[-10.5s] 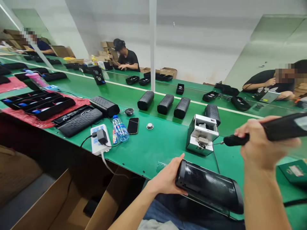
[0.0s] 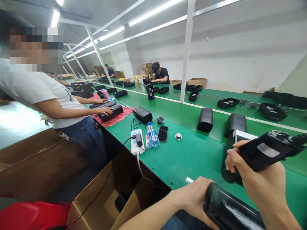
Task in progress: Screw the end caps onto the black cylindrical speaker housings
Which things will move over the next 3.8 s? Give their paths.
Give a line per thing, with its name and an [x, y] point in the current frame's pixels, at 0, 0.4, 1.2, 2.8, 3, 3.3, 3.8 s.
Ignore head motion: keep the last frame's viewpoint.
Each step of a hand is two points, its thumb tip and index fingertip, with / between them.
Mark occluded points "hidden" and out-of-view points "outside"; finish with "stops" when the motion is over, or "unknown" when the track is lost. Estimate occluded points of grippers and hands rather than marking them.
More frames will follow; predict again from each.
black electric screwdriver: [263, 152] outside outside hidden hidden hidden outside
right hand: [229, 151]/[237, 148] outside [274, 131]/[288, 129] unknown

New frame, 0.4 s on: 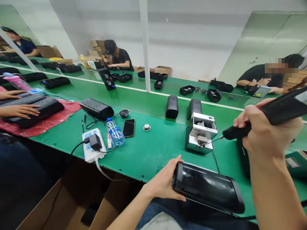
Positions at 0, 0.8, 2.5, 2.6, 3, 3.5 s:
black electric screwdriver: [269, 116] [240, 106] hidden hidden hidden [247, 111]
right hand: [245, 108]/[257, 108] [217, 110]/[225, 107] unknown

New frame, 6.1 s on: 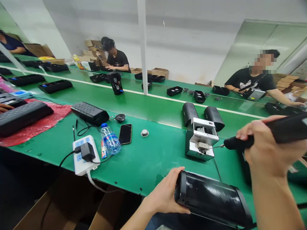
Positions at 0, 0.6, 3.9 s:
black electric screwdriver: hidden [255, 116] outside

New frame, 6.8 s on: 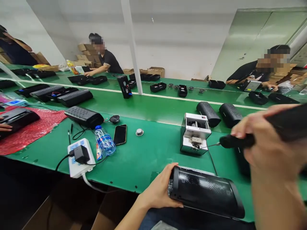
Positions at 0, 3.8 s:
black electric screwdriver: [273, 128] [252, 118]
right hand: [242, 109]/[252, 114] [226, 114]/[234, 115]

